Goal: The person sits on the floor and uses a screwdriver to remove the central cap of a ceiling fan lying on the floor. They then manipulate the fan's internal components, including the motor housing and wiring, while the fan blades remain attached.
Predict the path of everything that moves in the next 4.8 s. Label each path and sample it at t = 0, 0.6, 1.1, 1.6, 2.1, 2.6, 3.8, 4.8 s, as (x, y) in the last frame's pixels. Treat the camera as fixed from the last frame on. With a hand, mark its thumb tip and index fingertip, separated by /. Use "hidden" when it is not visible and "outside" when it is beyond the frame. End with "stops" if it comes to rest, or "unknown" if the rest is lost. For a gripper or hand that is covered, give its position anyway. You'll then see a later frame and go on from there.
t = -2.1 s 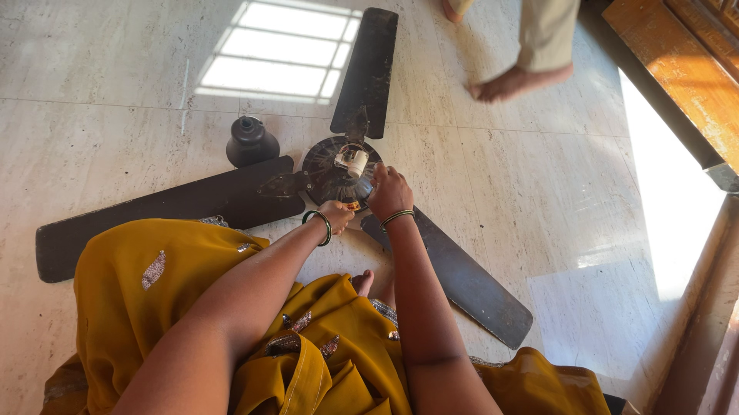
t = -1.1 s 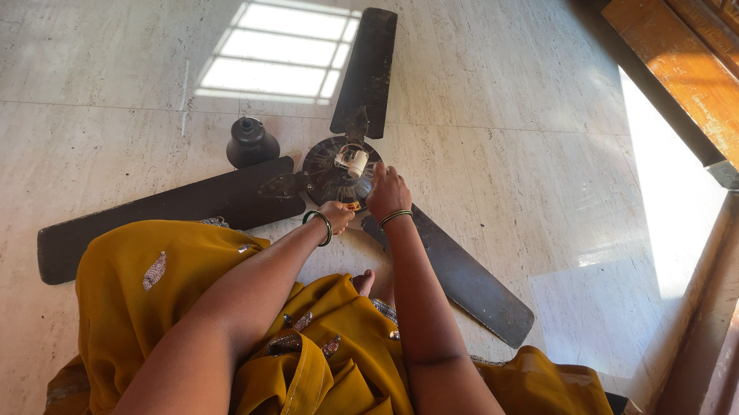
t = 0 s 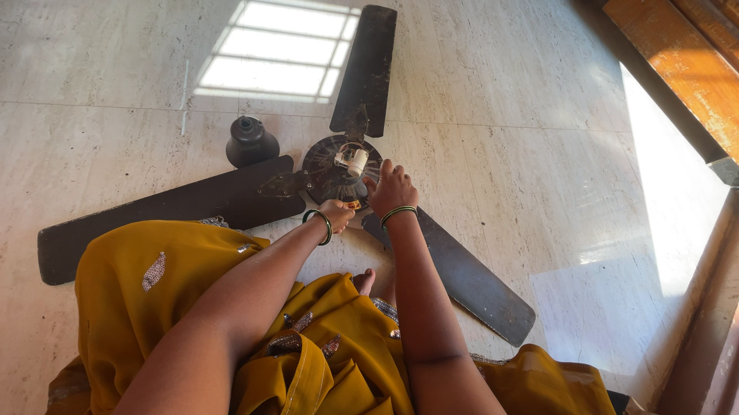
right hand: (367, 181)/(386, 171) (378, 182)/(378, 171) (376, 184)/(376, 174) (378, 179)/(380, 168) (378, 174)/(384, 171) (378, 180)/(380, 170) (385, 185)/(380, 168) (378, 185)/(370, 175)

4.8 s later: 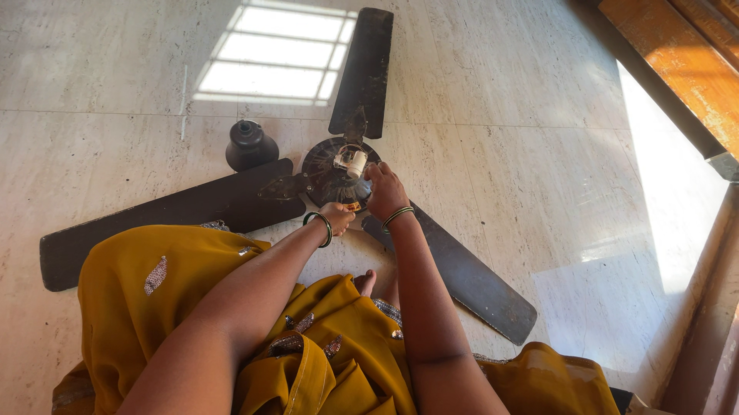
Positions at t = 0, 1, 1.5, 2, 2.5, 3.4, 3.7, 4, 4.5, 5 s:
yellow-handled screwdriver: hidden hidden (379, 182) (383, 180) (383, 186) (383, 179) (369, 193) (385, 193) (376, 195) (367, 198)
left hand: (354, 216)/(351, 216) (354, 213)/(351, 214) (354, 213)/(351, 214) (354, 213)/(351, 214) (353, 213)/(349, 215) (350, 213)/(346, 215) (345, 202)/(347, 213) (349, 214)/(350, 214) stops
right hand: (376, 189)/(368, 179) (379, 184)/(376, 176) (381, 184)/(376, 175) (381, 176)/(388, 171) (390, 182)/(389, 174) (390, 178)/(391, 171) (382, 181)/(385, 183) (400, 175)/(405, 183) (367, 196)/(377, 192) (372, 205)/(369, 195)

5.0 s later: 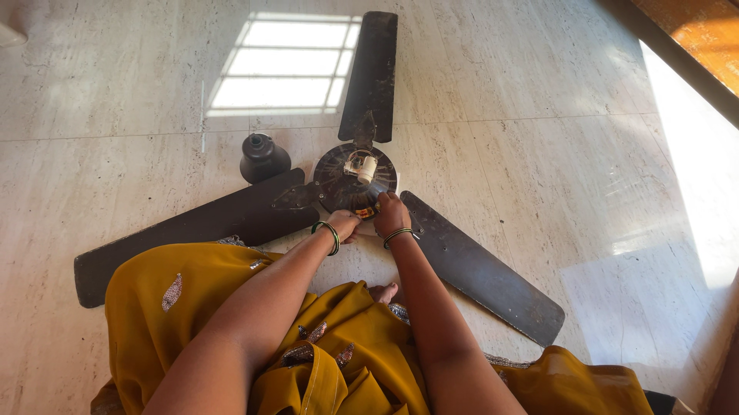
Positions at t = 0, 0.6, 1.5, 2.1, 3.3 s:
yellow-handled screwdriver: (378, 205) (376, 205) (402, 199) (374, 213) hidden
left hand: (361, 218)/(361, 223) (351, 203)/(360, 219) (350, 224)/(356, 228) (348, 220)/(354, 226) (337, 211)/(338, 220)
right hand: (382, 213)/(380, 203) (376, 212)/(374, 205) (390, 204)/(392, 203) (365, 221)/(365, 218) (342, 256)/(335, 250)

